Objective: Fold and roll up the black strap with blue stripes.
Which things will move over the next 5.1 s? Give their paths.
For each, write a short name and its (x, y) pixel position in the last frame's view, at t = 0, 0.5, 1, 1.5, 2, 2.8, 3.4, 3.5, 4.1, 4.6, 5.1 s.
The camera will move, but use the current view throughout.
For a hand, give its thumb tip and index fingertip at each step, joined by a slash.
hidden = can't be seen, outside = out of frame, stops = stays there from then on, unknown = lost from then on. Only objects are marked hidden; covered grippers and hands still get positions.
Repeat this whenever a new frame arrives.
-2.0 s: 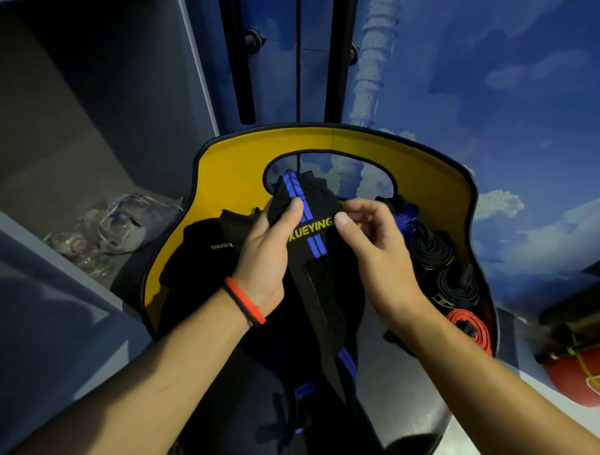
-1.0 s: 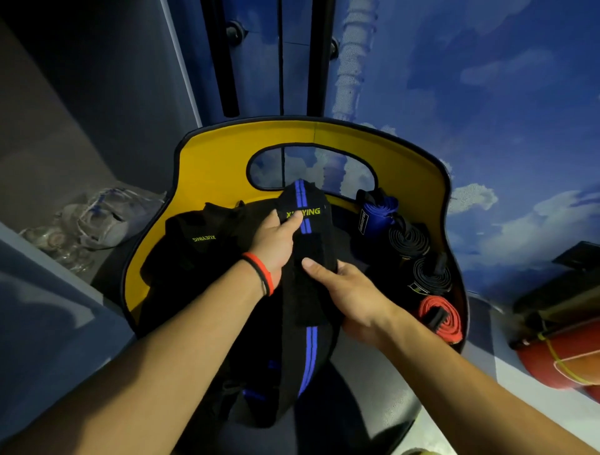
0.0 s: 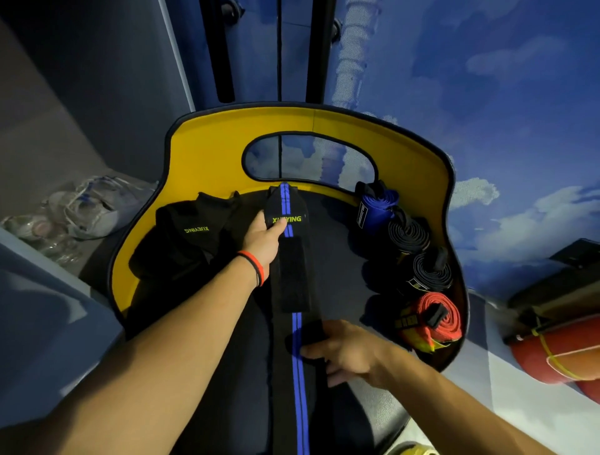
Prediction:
black strap with blue stripes: (295, 314) (299, 314) (293, 321) (295, 330) (296, 332) (345, 304) (316, 329) (312, 295) (289, 312) (288, 307) (286, 307)
black strap with blue stripes: hidden hidden hidden hidden hidden (298, 370) (294, 393) (294, 393) hidden hidden hidden
left hand: (284, 219)/(281, 207) (285, 233)/(284, 219) (286, 311)/(275, 294) (272, 390)/(269, 365) (283, 400)/(269, 353) (273, 263)/(290, 273) (291, 246)/(296, 249) (279, 245)/(283, 244) (275, 218)/(268, 211) (281, 212)/(275, 205) (293, 212)/(288, 201)
right hand: (304, 355)/(299, 345) (305, 337)/(320, 348) (307, 334)/(323, 351) (315, 377)/(325, 367) (317, 385)/(324, 382) (369, 331)/(338, 294) (297, 282)/(298, 264) (307, 273)/(292, 271) (299, 289)/(300, 302) (297, 279)/(304, 302) (297, 282)/(302, 298)

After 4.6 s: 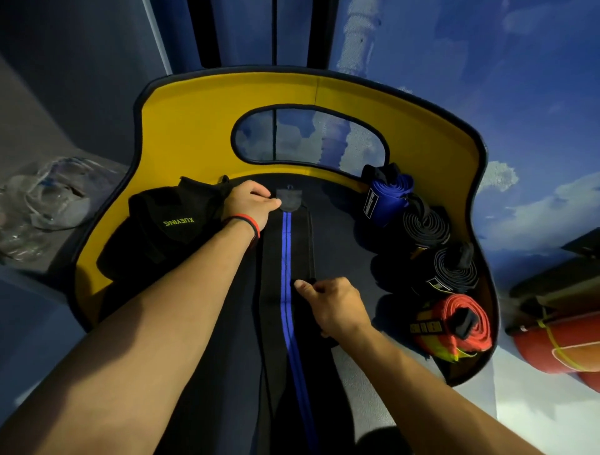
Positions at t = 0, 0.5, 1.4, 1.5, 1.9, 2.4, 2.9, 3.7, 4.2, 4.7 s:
black strap with blue stripes: (288, 310) (285, 309) (278, 316) (278, 317) (284, 317) (286, 283) (282, 305) (280, 337) (279, 325) (279, 321)
left hand: (277, 200)/(270, 191) (291, 200)/(286, 188) (269, 289)/(259, 277) (266, 312)/(250, 282) (267, 312)/(266, 274) (278, 324)/(283, 273) (270, 342)/(273, 324) outside (257, 422)/(262, 414) (259, 440)/(260, 414)
right hand: (298, 278)/(306, 305) (299, 283)/(304, 300) (292, 323)/(312, 318) (292, 340)/(316, 317) (309, 319)/(307, 297) (300, 309)/(300, 291) (296, 350)/(297, 315) outside/(289, 427) (292, 422)/(285, 407) (297, 418)/(299, 409)

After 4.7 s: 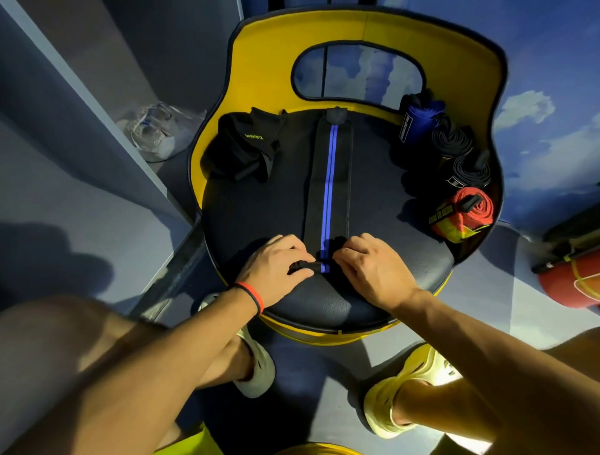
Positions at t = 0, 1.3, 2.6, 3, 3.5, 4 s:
black strap with blue stripes: (328, 197) (333, 197) (338, 200) (339, 197) (333, 204) (334, 212)
left hand: (312, 271)/(312, 259) (316, 239)/(310, 245) (320, 236)/(322, 229) (322, 238)/(320, 225) (319, 222)/(314, 228) (333, 247)/(326, 236)
right hand: (338, 257)/(339, 260) (344, 247)/(352, 246) (348, 261)/(350, 233) (348, 237)/(350, 225) (346, 238)/(347, 222) (346, 222)/(355, 234)

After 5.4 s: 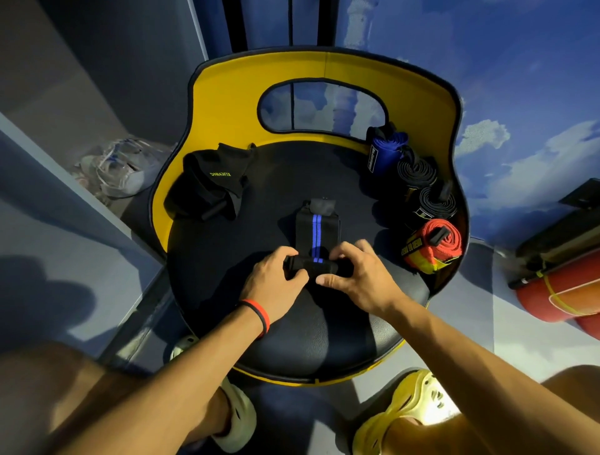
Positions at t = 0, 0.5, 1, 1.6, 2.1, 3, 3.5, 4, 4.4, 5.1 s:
black strap with blue stripes: (316, 246) (314, 248) (316, 268) (315, 281) (314, 285) (318, 263) (320, 251) (315, 223) (314, 216) (308, 210)
left hand: (302, 267)/(298, 252) (308, 262)/(301, 260) (299, 250)/(287, 278) (310, 258)/(306, 252) (317, 245)/(308, 256) (314, 266)/(309, 261) (322, 250)/(310, 240) (316, 237)/(305, 207) (313, 231)/(307, 206) (308, 210)/(299, 194)
right hand: (318, 279)/(331, 259) (326, 265)/(332, 246) (331, 269)/(330, 268) (334, 285)/(332, 279) (330, 314)/(331, 286) (337, 239)/(350, 250) (317, 263)/(327, 249) (318, 221)/(315, 213) (321, 230)/(318, 204) (315, 225)/(317, 199)

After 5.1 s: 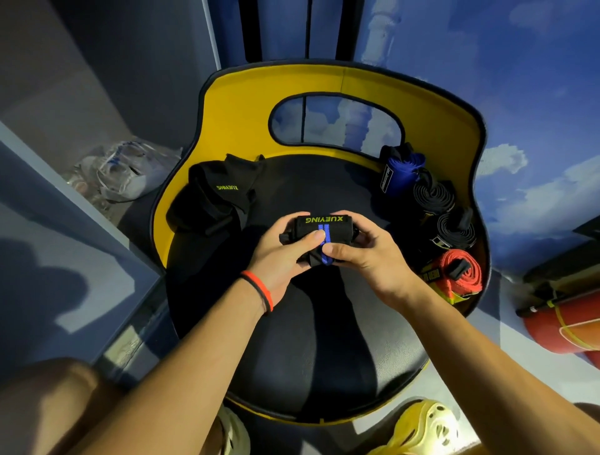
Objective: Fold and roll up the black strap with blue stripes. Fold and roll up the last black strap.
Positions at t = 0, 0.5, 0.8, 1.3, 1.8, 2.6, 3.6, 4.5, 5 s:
black strap with blue stripes: (321, 235) (350, 173) (359, 156) (365, 151) (368, 149) (372, 153) stops
black strap with yellow logo: (218, 195) (218, 195) (218, 195) (218, 195) (218, 195) (218, 195) (261, 236) (258, 205) (258, 205)
black strap with yellow logo: hidden hidden hidden hidden hidden hidden (307, 242) (303, 236) (338, 217)
left hand: (321, 234)/(312, 215) (293, 214)/(298, 212) (289, 226)/(294, 223) (304, 224)/(308, 223) (304, 219)/(308, 220) (278, 214)/(282, 208) (250, 254)/(250, 222) (299, 254)/(298, 253) (278, 339)/(290, 328)
right hand: (327, 251)/(330, 222) (350, 187)/(351, 153) (358, 169)/(368, 141) (361, 166)/(372, 140) (359, 166)/(379, 132) (293, 197)/(291, 171) (327, 238)/(325, 244) (327, 244)/(338, 241) (361, 203)/(366, 208)

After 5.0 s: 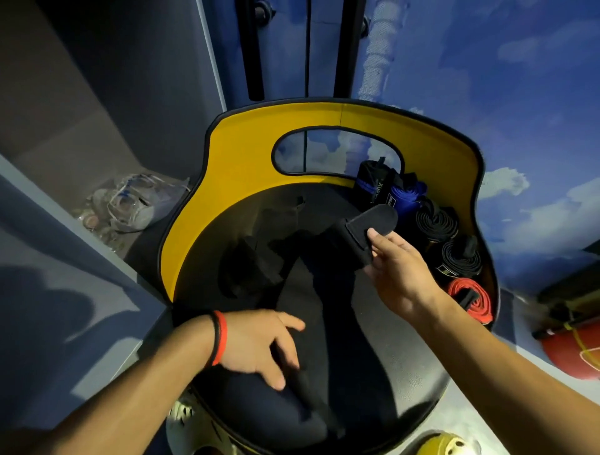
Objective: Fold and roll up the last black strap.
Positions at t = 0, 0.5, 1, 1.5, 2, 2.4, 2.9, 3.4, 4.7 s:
black strap with yellow logo: (262, 249) (262, 249) (262, 249) (262, 251) (288, 284) (289, 247) (253, 275) (328, 246) (327, 227)
black strap with yellow logo: (342, 253) (347, 313) (313, 296) (303, 291) (325, 356) (325, 321) (321, 322) (321, 322) (308, 239)
left hand: (285, 379)/(297, 366) (282, 295)/(292, 274) (315, 286)/(314, 250) (275, 276)/(257, 235) (284, 267)/(296, 231) (253, 201)/(272, 208) (249, 206)/(256, 224) (292, 193)/(318, 222) (301, 206)/(301, 205)
right hand: (364, 236)/(369, 240) (357, 251)/(373, 235) (320, 270)/(325, 263) (307, 314)/(309, 278) (314, 248)/(311, 233) (355, 252)/(357, 243) (306, 296)/(294, 288) (335, 239)/(325, 240) (334, 211)/(329, 224)

